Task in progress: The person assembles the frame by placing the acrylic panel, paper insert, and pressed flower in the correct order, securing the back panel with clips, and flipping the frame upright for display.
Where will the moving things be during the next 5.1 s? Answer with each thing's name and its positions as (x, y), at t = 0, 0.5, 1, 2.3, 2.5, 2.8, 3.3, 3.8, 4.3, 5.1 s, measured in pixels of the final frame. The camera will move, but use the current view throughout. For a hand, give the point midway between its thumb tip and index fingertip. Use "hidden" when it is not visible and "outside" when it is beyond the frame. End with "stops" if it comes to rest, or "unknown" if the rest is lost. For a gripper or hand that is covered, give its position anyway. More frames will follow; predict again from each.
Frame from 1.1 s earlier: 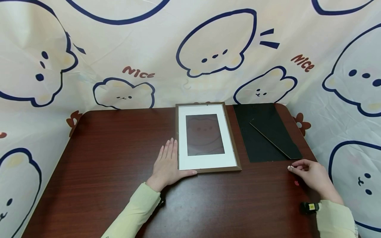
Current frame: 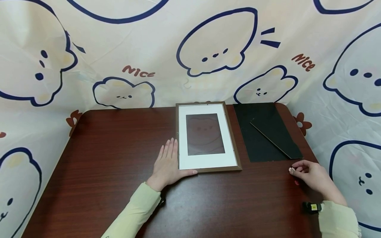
white pressed flower: (292, 170) (291, 172) (288, 169) (249, 151) (241, 148) (228, 144) (207, 135) (197, 132) stops
right hand: (287, 170) (287, 171) (283, 169) (245, 150) (237, 147) (224, 143) (204, 135) (193, 131) (193, 131) (193, 127)

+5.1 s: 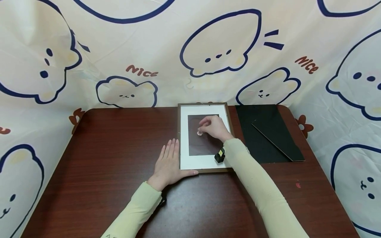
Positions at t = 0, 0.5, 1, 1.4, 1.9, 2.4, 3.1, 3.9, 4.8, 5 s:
red pressed flower: (298, 186) (298, 186) (298, 186) (298, 186) (298, 186) (298, 186) (298, 186) (298, 186) (298, 186) (294, 179)
right hand: (195, 127) (202, 120) (211, 121) (224, 126) (240, 131) (253, 136) (278, 141) (296, 156) (296, 179) (290, 174)

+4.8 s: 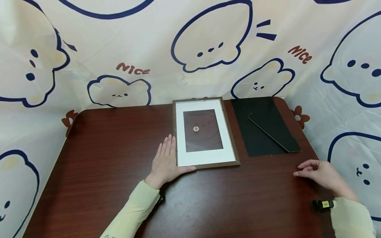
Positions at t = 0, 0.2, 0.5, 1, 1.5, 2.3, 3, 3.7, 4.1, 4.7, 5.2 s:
red pressed flower: (295, 175) (290, 171) (280, 165) (281, 165) (280, 166) (280, 166) (278, 168) (275, 168) (271, 162) (255, 150) (246, 142)
right hand: (292, 170) (287, 166) (277, 161) (276, 165) (276, 167) (277, 167) (275, 169) (272, 167) (268, 162) (253, 150) (243, 142)

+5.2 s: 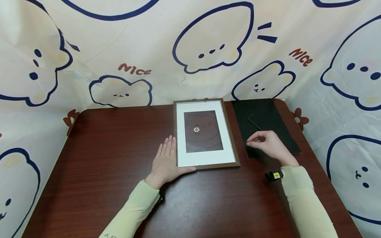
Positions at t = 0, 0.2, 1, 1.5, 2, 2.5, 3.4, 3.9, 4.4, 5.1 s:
red pressed flower: (246, 143) (242, 141) (219, 129) (209, 129) (206, 129) stops
right hand: (243, 143) (239, 140) (216, 130) (206, 129) (201, 129) (201, 128) (209, 124) (211, 126) (214, 127) (228, 126)

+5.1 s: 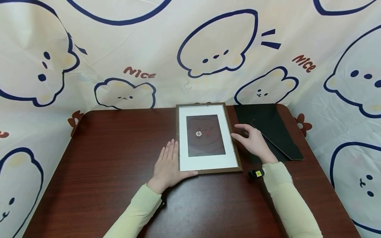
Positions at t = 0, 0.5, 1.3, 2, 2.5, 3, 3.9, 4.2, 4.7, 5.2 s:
right hand: (230, 130) (248, 130) (276, 131) (286, 135) (287, 136) (288, 138) (285, 143) (290, 140) unknown

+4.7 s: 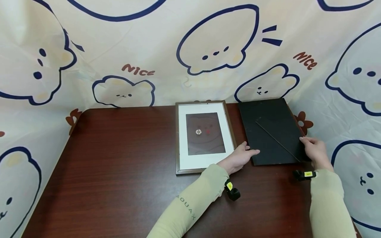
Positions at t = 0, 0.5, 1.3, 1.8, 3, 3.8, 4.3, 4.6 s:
black back panel with stand: (273, 132) (271, 127) (257, 126) (243, 128) (213, 136) (205, 136) stops
left hand: (249, 146) (249, 139) (234, 138) (217, 140) (183, 147) (176, 147) stops

